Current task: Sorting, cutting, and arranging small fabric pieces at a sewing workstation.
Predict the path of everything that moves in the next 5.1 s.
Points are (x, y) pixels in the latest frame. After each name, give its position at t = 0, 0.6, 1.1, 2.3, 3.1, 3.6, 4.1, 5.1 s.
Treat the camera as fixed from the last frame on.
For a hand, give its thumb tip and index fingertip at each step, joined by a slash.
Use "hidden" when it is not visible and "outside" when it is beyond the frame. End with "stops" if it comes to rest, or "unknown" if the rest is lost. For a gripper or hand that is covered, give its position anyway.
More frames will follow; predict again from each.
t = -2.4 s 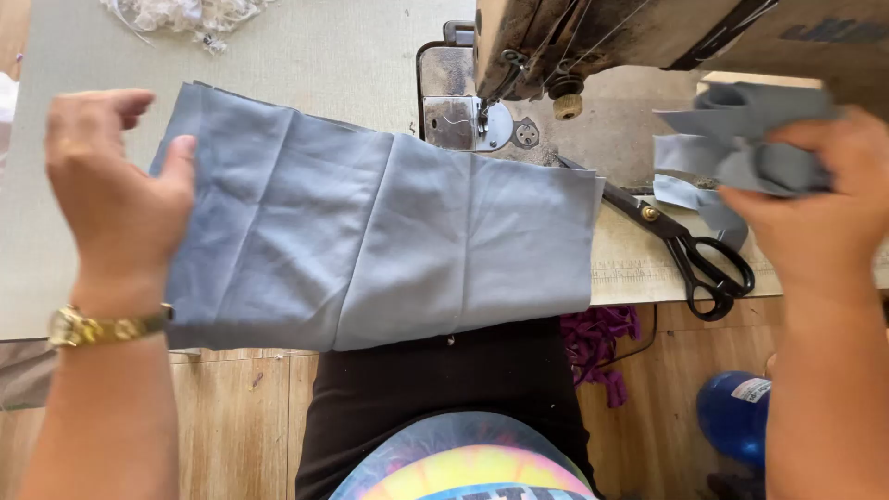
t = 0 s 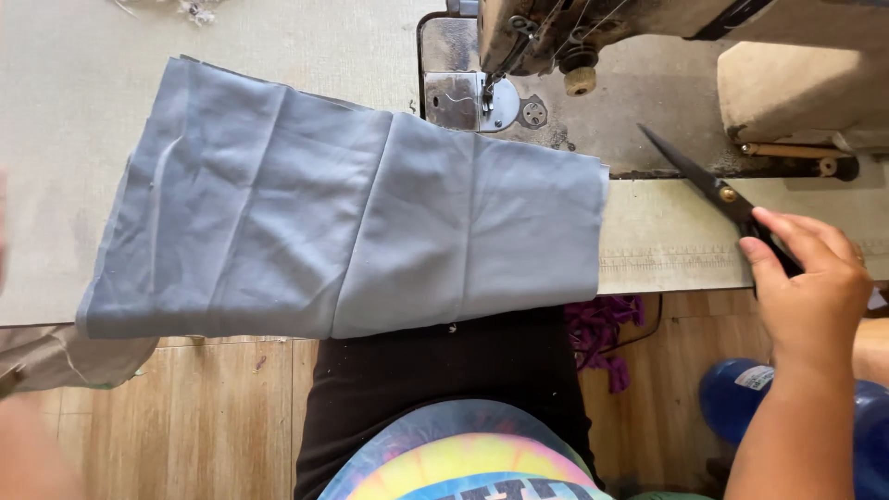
black tailor scissors: (743, 211) (756, 225) (756, 225) (756, 225) (756, 225) (756, 225) (756, 225) hidden
gray fabric panel with seam: (354, 215) (373, 241) (414, 245) (359, 278) (234, 187) (204, 185) (170, 182) (208, 175)
creased gray fabric piece: hidden hidden hidden (640, 315) (630, 268) (635, 174) stops
left hand: (55, 178)/(47, 161) (179, 171)/(158, 128) (3, 169)/outside (285, 301)/(341, 266) (122, 150)/(95, 46) unknown
right hand: (748, 239)/(763, 211) (578, 236)/(614, 227) (774, 196)/(773, 189) (757, 231)/(753, 223) (739, 136)/(731, 137) unknown

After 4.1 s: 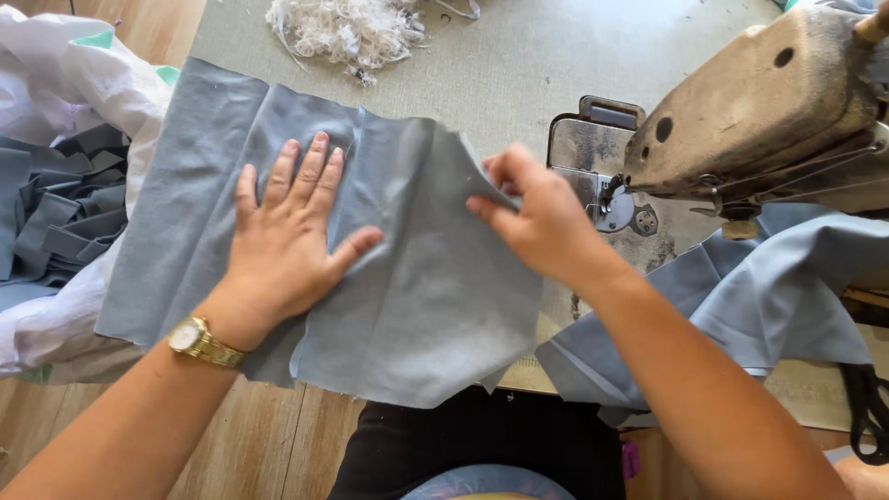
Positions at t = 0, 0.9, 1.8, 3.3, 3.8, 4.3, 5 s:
gray fabric panel with seam: (333, 243) (358, 238) stops
pile of white thread scraps: (347, 31) (347, 31) (352, 40) (336, 212) (345, 212) (343, 224) (343, 224)
left hand: (249, 195)/(227, 125) outside outside (254, 206)/(276, 197) (362, 253)/(365, 167) (347, 101)/(355, 88) (282, 33)/outside
right hand: (723, 183)/(730, 139) outside outside (425, 217)/(411, 224) (370, 297)/(356, 212) (404, 114)/(403, 75) (408, 88)/(445, 7)

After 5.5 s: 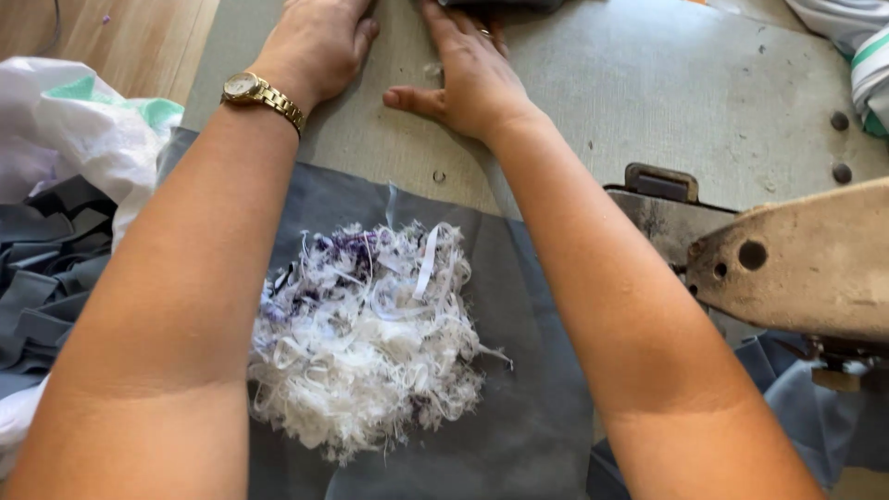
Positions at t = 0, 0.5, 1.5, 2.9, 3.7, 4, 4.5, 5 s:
gray fabric panel with seam: (389, 340) (389, 340) (389, 340) (401, 112) (453, 134) stops
pile of white thread scraps: (364, 333) (364, 333) (364, 333) (421, 52) (433, 84) stops
pink, black and white fabric scrap: hidden hidden hidden hidden hidden hidden (131, 187) (22, 199)
left hand: (375, 24)/(376, 3) (302, 110)/(315, 121) (398, 80)/(402, 89) unknown
right hand: (382, 99)/(418, 10) (469, 153)/(449, 164) (481, 160)/(486, 175) (496, 108)/(563, 35) (402, 454)/(393, 390) stops

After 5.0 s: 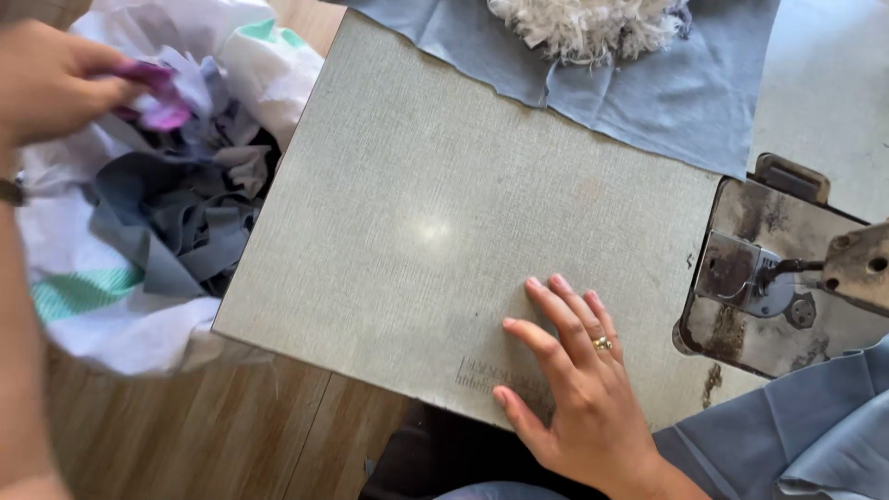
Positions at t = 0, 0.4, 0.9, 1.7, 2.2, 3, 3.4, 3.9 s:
creased gray fabric piece: (799, 431) (799, 431) (799, 431) (799, 431) (799, 431) (798, 497) (721, 471) (718, 458)
pink, black and white fabric scrap: (156, 94) (159, 105) (160, 110) (566, 321) (566, 321) (566, 321) (566, 321) (523, 314)
left hand: (153, 91)/(154, 83) (94, 42)/(90, 42) (126, 62)/(138, 58) (516, 280)/(530, 250) (678, 464)/(685, 440) outside outside (522, 346)/(528, 324)
right hand: (499, 388)/(507, 329) (503, 404)/(514, 348) (499, 402)/(514, 350) outside outside outside outside (759, 498)/(787, 466)

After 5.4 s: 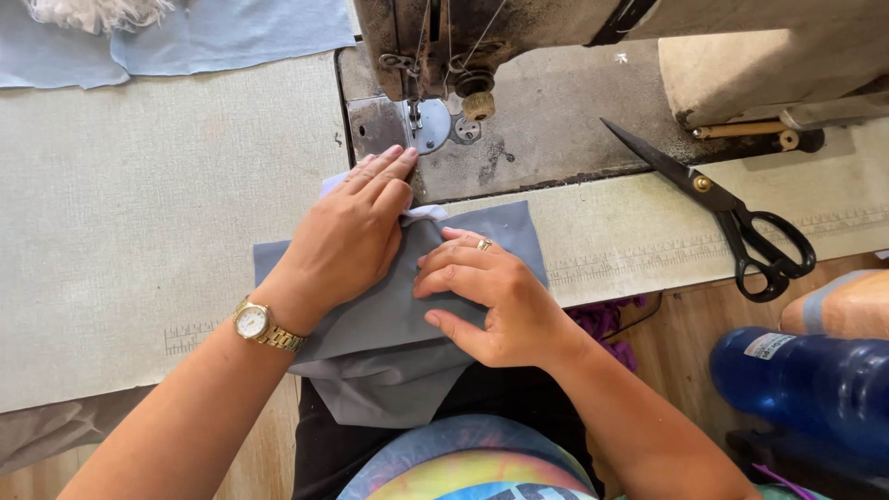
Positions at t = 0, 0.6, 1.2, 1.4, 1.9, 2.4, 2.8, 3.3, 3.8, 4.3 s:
black tailor scissors: (722, 201) (722, 201) (722, 201) (722, 201) (722, 201) (722, 201) (724, 218) (654, 296) (574, 385) (524, 374)
creased gray fabric piece: (396, 306) (353, 326) (353, 326) (353, 326) (228, 259) (168, 247) stops
pink, black and white fabric scrap: (382, 197) (346, 258) (399, 276) (392, 260) (450, 143) (405, 263) (409, 251) (415, 254) (417, 254) (412, 249)
left hand: (395, 218)/(402, 200) (335, 250)/(327, 224) (396, 256)/(407, 221) (376, 273)/(384, 227) (240, 263)/(205, 181) (369, 300)/(391, 273) (373, 299)/(373, 285) (387, 282)/(380, 282) (392, 283)/(382, 275) (394, 292)/(381, 278)
right hand: (421, 314)/(419, 297) (410, 268)/(397, 257) (435, 258)/(439, 247) (431, 256)/(431, 230) (416, 228)/(412, 228) (620, 273)/(614, 239) (752, 311)/(758, 258) unknown

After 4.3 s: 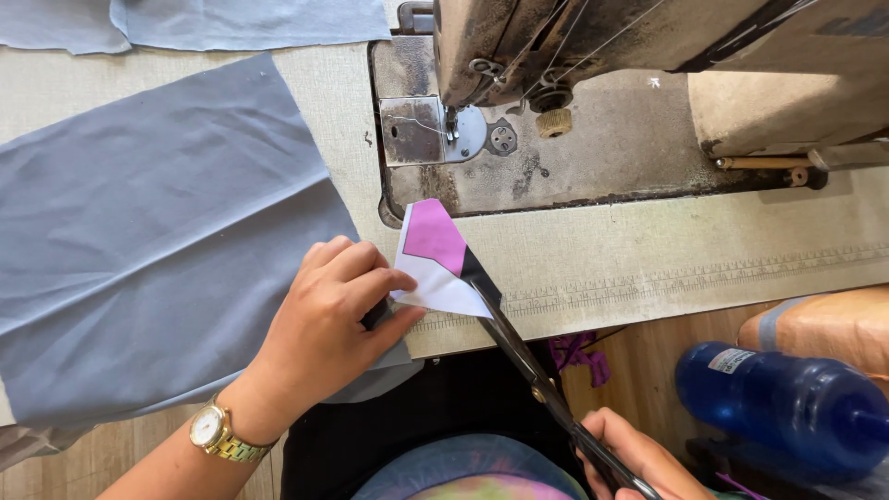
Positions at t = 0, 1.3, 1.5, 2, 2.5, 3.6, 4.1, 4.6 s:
black tailor scissors: (547, 394) (557, 391) (543, 379) (532, 372) (517, 356) (659, 234) stops
pink, black and white fabric scrap: (442, 261) (457, 264) (457, 266) (456, 269) (453, 272) (471, 291) stops
small white fabric offcut: hidden hidden hidden hidden hidden (368, 255) (368, 235) hidden
left hand: (423, 307)/(410, 291) (416, 314)/(441, 316) (416, 315)/(442, 316) (417, 321)/(443, 320) (417, 322)/(441, 321) (341, 241)/(349, 233) (334, 217)/(340, 207) unknown
right hand: (622, 490)/(581, 465) (604, 483)/(609, 479) (594, 474)/(588, 465) (574, 460)/(577, 456) (546, 439)/(552, 442) (666, 306)/(682, 278) (492, 378)/(474, 346) (396, 410)/(388, 360)

